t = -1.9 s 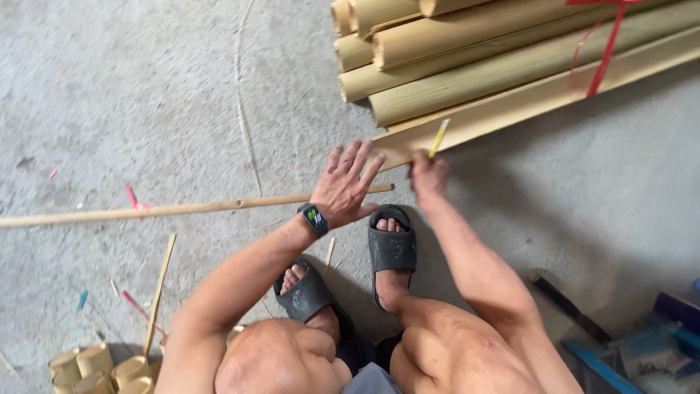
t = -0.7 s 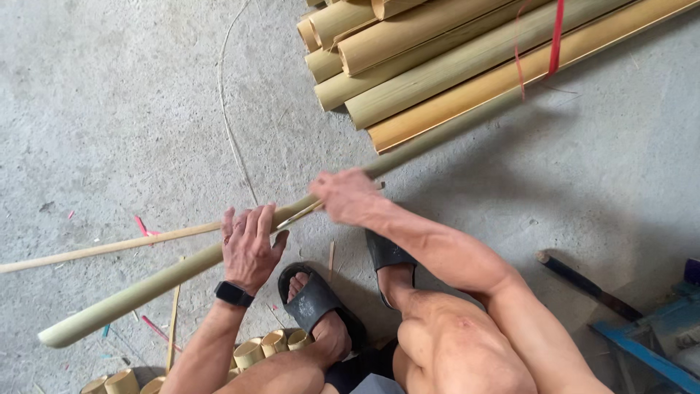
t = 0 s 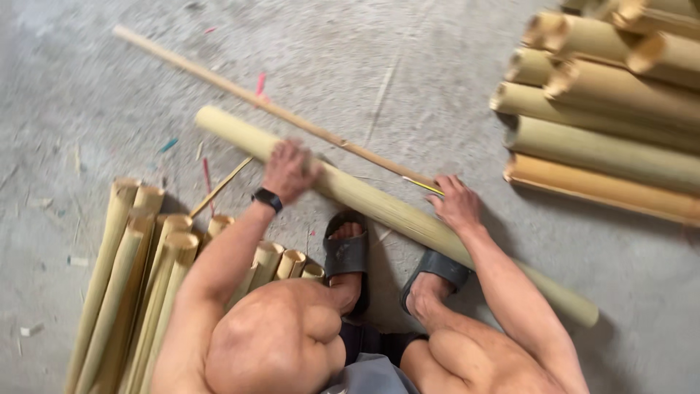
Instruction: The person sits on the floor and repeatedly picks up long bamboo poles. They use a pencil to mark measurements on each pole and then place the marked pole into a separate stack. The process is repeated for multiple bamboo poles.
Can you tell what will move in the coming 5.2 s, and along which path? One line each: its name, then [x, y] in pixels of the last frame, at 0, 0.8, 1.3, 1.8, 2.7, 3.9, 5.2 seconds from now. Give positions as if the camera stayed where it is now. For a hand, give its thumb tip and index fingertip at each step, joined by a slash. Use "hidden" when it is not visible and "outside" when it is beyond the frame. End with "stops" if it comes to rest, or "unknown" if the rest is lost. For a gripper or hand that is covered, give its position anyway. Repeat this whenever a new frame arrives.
yellow pencil: [424, 186] [491, 248] [495, 268] [491, 268] [500, 263] [433, 230] [619, 307]
long thin measuring stick: [284, 114] [359, 190] [359, 206] [352, 202] [363, 205] [335, 178] [593, 166]
split pale green bamboo pole: [388, 210] [393, 218] [378, 224] [371, 219] [377, 221] [348, 189] [389, 194]
left hand: [322, 166]/[309, 145] [240, 147]/[184, 124] [247, 143]/[213, 123] [238, 136]/[205, 120] [242, 135]/[212, 149] [349, 169]/[355, 181] [390, 217]/[412, 189]
right hand: [429, 197]/[435, 183] [480, 255]/[490, 239] [490, 275]/[493, 259] [488, 275]/[490, 259] [492, 272]/[502, 279] [433, 238]/[442, 227] [621, 292]/[635, 273]

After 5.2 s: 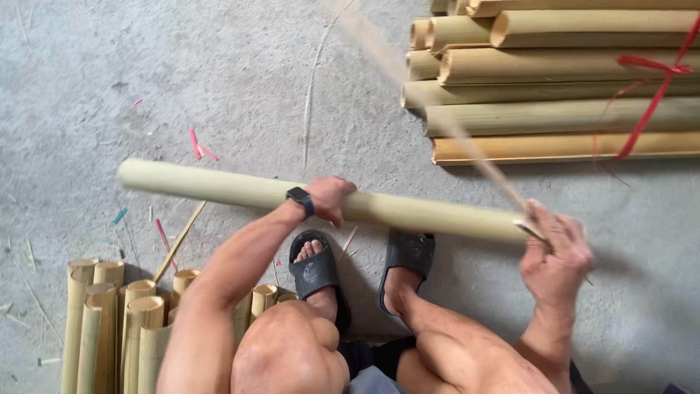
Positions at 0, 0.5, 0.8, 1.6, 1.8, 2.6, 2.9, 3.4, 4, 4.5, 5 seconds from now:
yellow pencil: [534, 233] [426, 226] [454, 235] [464, 241] [479, 232] [420, 215] [385, 199] [364, 182] [480, 188] [445, 224] [443, 223]
long thin measuring stick: [443, 115] [316, 200] [322, 208] [331, 212] [332, 212] [286, 193] [282, 176] [278, 172] [255, 173] stops
split pale green bamboo pole: [334, 204] [350, 220] [348, 224] [351, 228] [352, 228] [297, 209] [280, 189] [270, 181] [246, 182] stops
left hand: [340, 224]/[353, 193] [232, 185]/[222, 181] [174, 172]/[148, 168] [181, 169]/[149, 164] [182, 172]/[155, 167] [351, 229]/[355, 190] [347, 209]/[355, 184] [326, 198]/[338, 177] [302, 203]/[316, 180] [300, 210]/[314, 182] [299, 209]/[315, 182]
right hand: [532, 221]/[535, 201] [422, 236]/[420, 221] [451, 244]/[448, 229] [460, 248]/[458, 235] [470, 244]/[475, 235] [416, 234]/[430, 221] [384, 209]/[398, 193] [384, 190]/[380, 171] [437, 195]/[440, 196] [410, 217]/[420, 217] [411, 216]/[418, 216]

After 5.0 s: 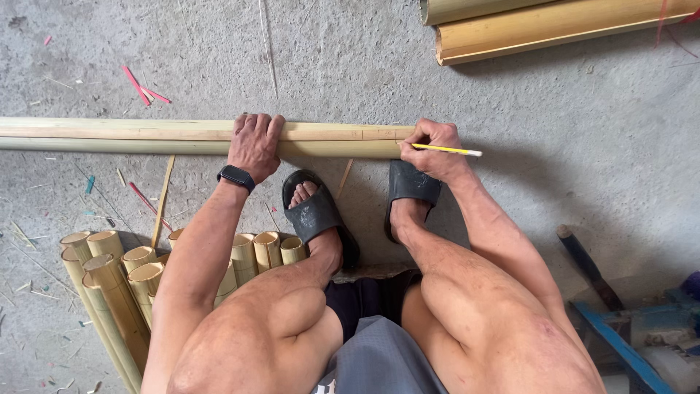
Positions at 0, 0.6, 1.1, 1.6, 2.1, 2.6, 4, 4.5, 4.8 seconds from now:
yellow pencil: [442, 149] [457, 140] [450, 136] [449, 136] [450, 135] [447, 138] [441, 135] [464, 138] [510, 128]
long thin measuring stick: [197, 131] [218, 87] stops
split pale green bamboo pole: [197, 140] [213, 134] [212, 139] [214, 139] [213, 139] [214, 135] [222, 132] [213, 135] [173, 123]
left hand: [272, 154]/[280, 119] [343, 157]/[349, 120] [342, 151]/[347, 131] [344, 147]/[348, 130] [341, 150]/[347, 130] [342, 150]/[350, 124] [342, 154]/[351, 125] [340, 159]/[344, 116] [288, 122]/[288, 83]
right hand: [402, 146]/[411, 144] [412, 133]/[419, 135] [406, 139]/[415, 142] [407, 138]/[416, 141] [407, 145]/[415, 146] [406, 149]/[416, 149] [405, 148]/[414, 149] [418, 136]/[422, 141] [467, 105]/[469, 110]

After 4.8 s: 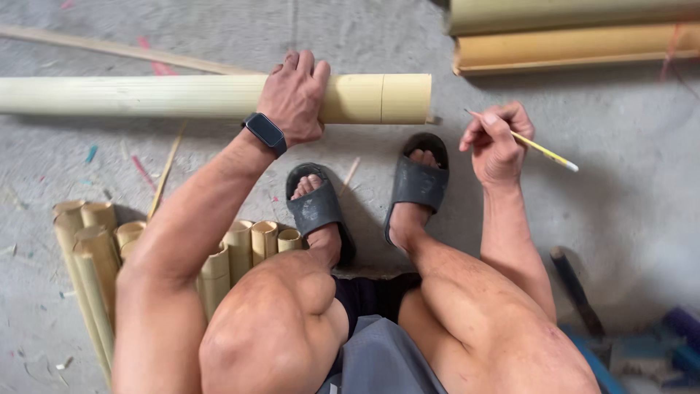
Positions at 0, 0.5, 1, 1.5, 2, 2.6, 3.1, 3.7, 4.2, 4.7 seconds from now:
yellow pencil: [530, 143] [467, 152] [449, 160] [450, 167] [477, 158] [566, 80] [422, 148] [372, 94] [505, 116] [458, 137]
long thin measuring stick: [191, 63] [191, 63] [191, 63] [191, 63] [191, 63] [191, 63] [191, 63] [179, 70] [299, 106] [346, 124]
split pale green bamboo pole: [208, 96] outside [106, 371] [24, 233] stops
thick pale green bamboo pole: [574, 11] [574, 11] [574, 11] [574, 11] outside [508, 92] [436, 130] [338, 144] [336, 148] [342, 145]
left hand: [311, 114]/[318, 75] [79, 238]/[12, 207] [134, 302]/[86, 289] [120, 136]/[99, 111] [449, 13]/outside [197, 200]/[218, 167] [336, 184]/[340, 120] [298, 164]/[291, 126] [104, 135]/[74, 138] [135, 118]/[108, 102]
right hand: [491, 117]/[492, 122] [419, 135]/[423, 135] [403, 151]/[408, 152] [422, 146]/[414, 156] [463, 144]/[448, 148] [552, 62]/[515, 75] [405, 158]/[403, 177] [382, 122]/[388, 101] [501, 151]/[506, 138] [448, 147]/[441, 127]

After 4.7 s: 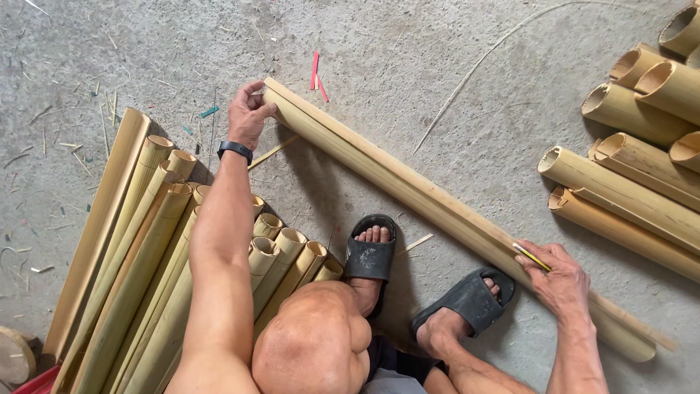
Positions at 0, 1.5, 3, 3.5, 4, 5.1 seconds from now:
yellow pencil: [532, 257] [494, 246] [508, 253] [507, 252] [545, 288] [527, 292]
long thin measuring stick: [448, 201] [448, 209] [480, 222] [451, 192] [344, 143] [347, 152]
thick pale green bamboo pole: [443, 218] [457, 228] [473, 235] [444, 208] [344, 156] [347, 164]
left hand: [275, 106]/[262, 84] [261, 85]/[253, 84] [439, 223]/[460, 182] [439, 210]/[468, 191] [335, 167]/[366, 145] [340, 182]/[371, 145]
right hand: [518, 261]/[520, 242] [492, 255]/[502, 242] [509, 258]/[513, 247] [521, 262]/[522, 249] [519, 267]/[506, 269] [495, 262]/[500, 270]

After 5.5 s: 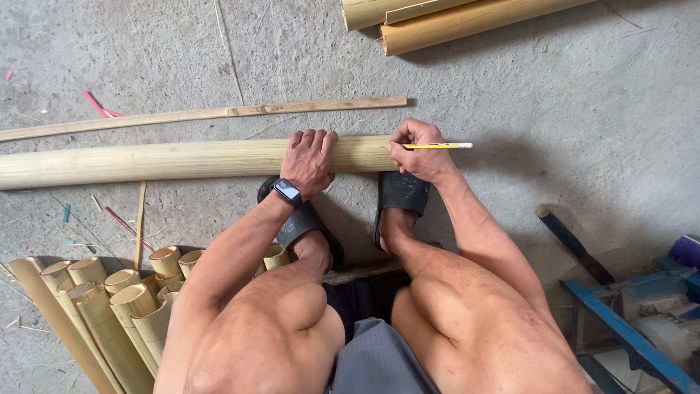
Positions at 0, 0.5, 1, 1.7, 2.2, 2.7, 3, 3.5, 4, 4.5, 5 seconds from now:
thick pale green bamboo pole: [202, 160] [203, 162] [201, 160] [205, 154] [205, 151] [206, 149] [206, 150] [205, 147] [202, 141] [199, 147] [199, 138]
left hand: [332, 174]/[333, 138] [332, 173]/[336, 138] [330, 175]/[336, 134] [332, 171]/[335, 132] [336, 171]/[334, 131] [337, 170]/[333, 128] [339, 174]/[334, 129] [342, 173]/[335, 127] [347, 171]/[337, 122] [347, 171]/[340, 126] [350, 167]/[342, 124]

